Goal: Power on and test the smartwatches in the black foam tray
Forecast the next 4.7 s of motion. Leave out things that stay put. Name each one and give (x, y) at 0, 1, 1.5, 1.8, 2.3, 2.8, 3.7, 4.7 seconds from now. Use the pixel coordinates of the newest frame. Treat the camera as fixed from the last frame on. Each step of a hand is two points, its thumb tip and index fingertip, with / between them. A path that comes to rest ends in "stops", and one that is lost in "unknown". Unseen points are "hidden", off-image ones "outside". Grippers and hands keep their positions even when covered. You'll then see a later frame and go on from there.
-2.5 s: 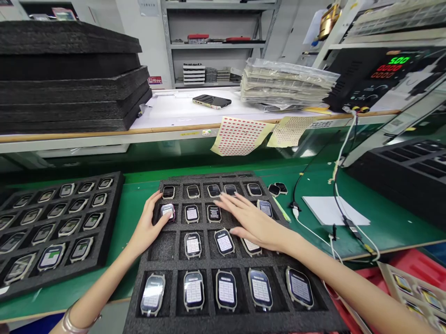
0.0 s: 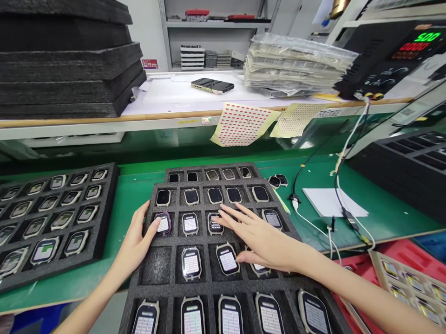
silver smartwatch: (163, 197) (166, 197) (178, 194) (186, 191) (203, 186) (201, 194) (202, 199) (202, 201)
silver smartwatch: (261, 194) (258, 192) (266, 202) (272, 188) (230, 180) (227, 193) (227, 199) (229, 200)
left hand: (157, 218)/(152, 199) (169, 195)/(169, 192) unknown
right hand: (232, 258)/(214, 218) (252, 199)/(248, 191) (254, 205)/(262, 198) (262, 180)/(257, 181) (235, 175)/(221, 166) (233, 188)/(215, 177) (232, 198)/(215, 184) (235, 197)/(216, 183)

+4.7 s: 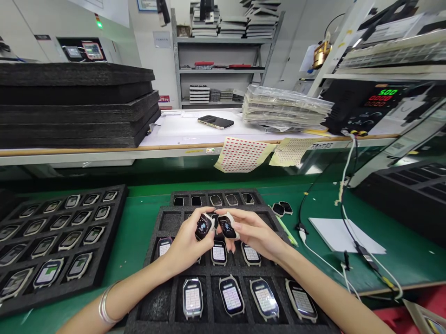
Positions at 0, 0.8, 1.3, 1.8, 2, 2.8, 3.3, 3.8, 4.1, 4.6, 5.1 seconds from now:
silver smartwatch: (203, 226) (204, 220) (202, 223) (204, 225) (201, 223) (201, 226) (187, 220) (174, 221) (167, 221) stops
silver smartwatch: (227, 226) (227, 221) (232, 224) (232, 225) (231, 226) (262, 219) hidden hidden hidden hidden hidden
silver smartwatch: (195, 225) (195, 225) (195, 225) (195, 225) (195, 225) (195, 225) (195, 225) (195, 225) (200, 220) (202, 209) (201, 217)
silver smartwatch: (236, 227) (236, 227) (236, 227) (236, 227) (236, 227) (236, 227) (237, 221) (239, 212) (221, 206) (228, 213) (226, 218)
left hand: (212, 229)/(214, 208) (213, 224)/(209, 202) (201, 217)/(205, 206) (203, 220)/(207, 208) (201, 220)/(205, 207) (206, 219)/(208, 211) (194, 228)/(189, 203) (187, 220)/(185, 211) (206, 218)/(200, 222) (206, 204)/(208, 197) (210, 221)/(209, 203)
right hand: (233, 224)/(216, 209) (233, 218)/(218, 204) (233, 220)/(220, 201) (232, 222)/(220, 202) (230, 235)/(219, 201) (263, 227)/(254, 205) (228, 223)/(227, 217) (229, 214)/(229, 215) (224, 207)/(216, 191) (233, 211)/(221, 196) (232, 215)/(219, 200)

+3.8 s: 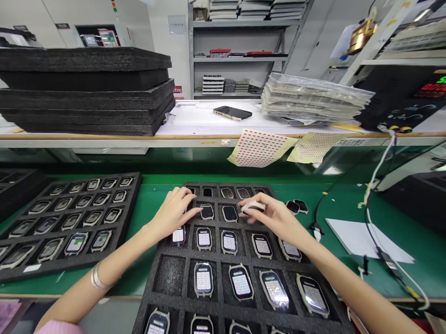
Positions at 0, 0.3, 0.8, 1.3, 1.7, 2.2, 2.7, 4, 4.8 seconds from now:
silver smartwatch: (206, 212) (213, 211) (219, 199) (217, 207) (218, 211) (224, 221) (221, 216) (219, 208) (222, 210)
silver smartwatch: (254, 207) (239, 199) (250, 205) (247, 208) (245, 208) (277, 224) (270, 221) (250, 210) (250, 210)
left hand: (201, 210)/(199, 201) (219, 210)/(212, 213) (222, 196)/(224, 189) (225, 213)/(224, 195) (224, 216)/(225, 198) (230, 221)/(222, 205) (228, 219)/(223, 203) (218, 206)/(218, 196) (219, 211)/(222, 199)
right hand: (245, 207)/(244, 208) (241, 200)/(232, 184) (251, 205)/(238, 188) (249, 208)/(235, 193) (247, 211)/(234, 194) (260, 227)/(235, 205) (258, 222)/(235, 203) (249, 208)/(237, 197) (243, 219)/(237, 196)

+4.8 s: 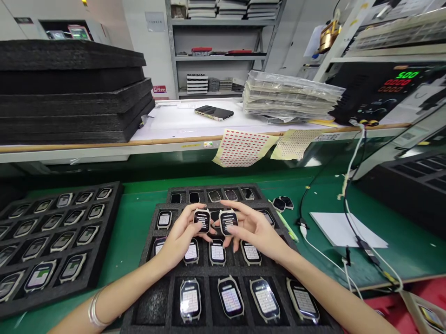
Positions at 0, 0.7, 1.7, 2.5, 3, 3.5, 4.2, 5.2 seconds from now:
silver smartwatch: (202, 222) (201, 221) (190, 216) (199, 224) stops
silver smartwatch: (229, 223) (241, 220) hidden hidden hidden hidden hidden hidden
silver smartwatch: (215, 217) (215, 217) (224, 221) (228, 224) stops
left hand: (202, 220)/(205, 206) (207, 217)/(205, 208) (194, 213)/(193, 201) (209, 234)/(202, 213) (207, 232)/(202, 213) (207, 231)/(202, 213) (206, 230)/(201, 213) (207, 232)/(205, 207)
right hand: (226, 228)/(220, 201) (227, 222)/(220, 215) (230, 218)/(218, 203) (234, 221)/(222, 209) (235, 221)/(223, 208) (235, 220)/(223, 208) (230, 220)/(218, 202) (234, 230)/(223, 214)

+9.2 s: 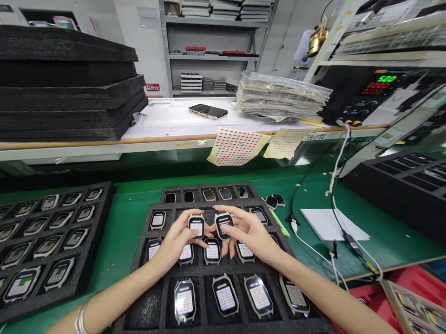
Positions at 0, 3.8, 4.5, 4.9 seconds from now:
silver smartwatch: (197, 226) hidden (195, 245) (190, 239)
silver smartwatch: (224, 225) (225, 240) (234, 246) (229, 244)
right hand: (222, 225)/(214, 205) (230, 258)/(217, 215) (230, 243)/(222, 223) (229, 258)/(221, 216)

